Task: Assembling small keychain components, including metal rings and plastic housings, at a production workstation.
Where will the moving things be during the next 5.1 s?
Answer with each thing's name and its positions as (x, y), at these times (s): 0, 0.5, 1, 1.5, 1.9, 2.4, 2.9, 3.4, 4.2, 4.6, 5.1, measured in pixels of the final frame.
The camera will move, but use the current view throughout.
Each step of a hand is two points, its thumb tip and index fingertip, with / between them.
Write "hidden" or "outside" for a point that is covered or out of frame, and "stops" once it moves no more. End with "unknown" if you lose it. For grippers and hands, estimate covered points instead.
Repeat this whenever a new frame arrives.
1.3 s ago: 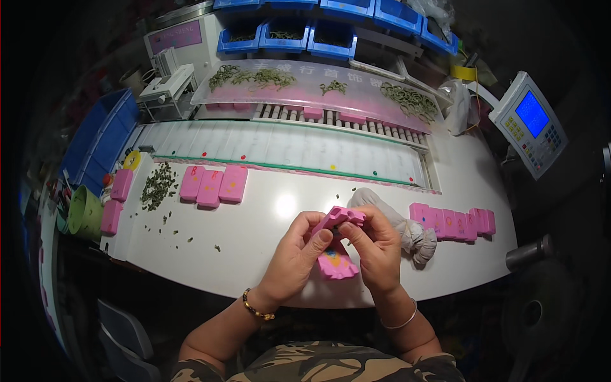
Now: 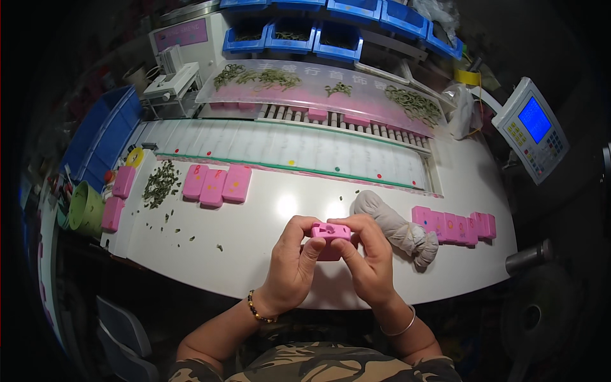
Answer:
pink rubber mold: (330, 237) (342, 241) (254, 132) (207, 130) stops
pink rubber mold: (237, 183) (237, 183) (237, 183) (277, 207) (358, 229) (378, 222) (348, 230) (323, 222) (314, 240) (306, 272) (309, 249)
small pink and blue mold insert: hidden hidden hidden hidden hidden (357, 265) (301, 235) (262, 211) stops
green wax ring: hidden hidden hidden hidden hidden hidden hidden (317, 212) (308, 234) (328, 221) (329, 231)
left hand: (318, 239)/(321, 229) (328, 268)/(335, 234) (262, 139)/(247, 127) (282, 231)/(294, 181) (343, 235)/(344, 249) (346, 270)/(352, 277) (309, 240)/(308, 201) (319, 220)/(325, 182) (308, 201)/(313, 219) (318, 222)/(331, 241) (322, 234)/(325, 222)
right hand: (335, 243)/(334, 224) (350, 238)/(344, 208) (339, 239)/(339, 209) (329, 236)/(321, 218) (351, 248)/(359, 201) (401, 203)/(368, 196) (329, 249)/(346, 211) (336, 248)/(364, 206) (322, 243)/(322, 234) (341, 239)/(339, 236) (338, 227)/(338, 234)

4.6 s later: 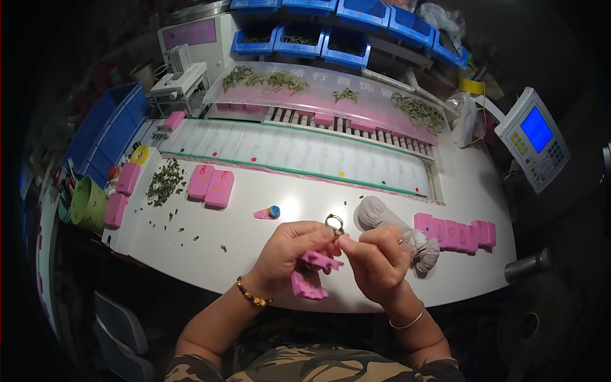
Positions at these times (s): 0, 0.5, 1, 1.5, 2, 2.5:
pink rubber mold: (313, 273) (317, 250) (155, 117) (329, 240) (315, 231) (311, 239)
knotted gray cloth pouch: (399, 232) (399, 232) (399, 232) (399, 232) (399, 232) (403, 189)
left hand: (325, 225)/(336, 244) (328, 237)/(331, 226) (136, 92)/(149, 91) (323, 205)/(343, 212) (304, 182)/(343, 211) (306, 194)/(336, 219)
right hand: (346, 242)/(345, 240) (343, 231)/(342, 237) (354, 236)/(343, 232) (318, 263)/(308, 251) (325, 278)/(312, 265) (394, 218)/(397, 177)

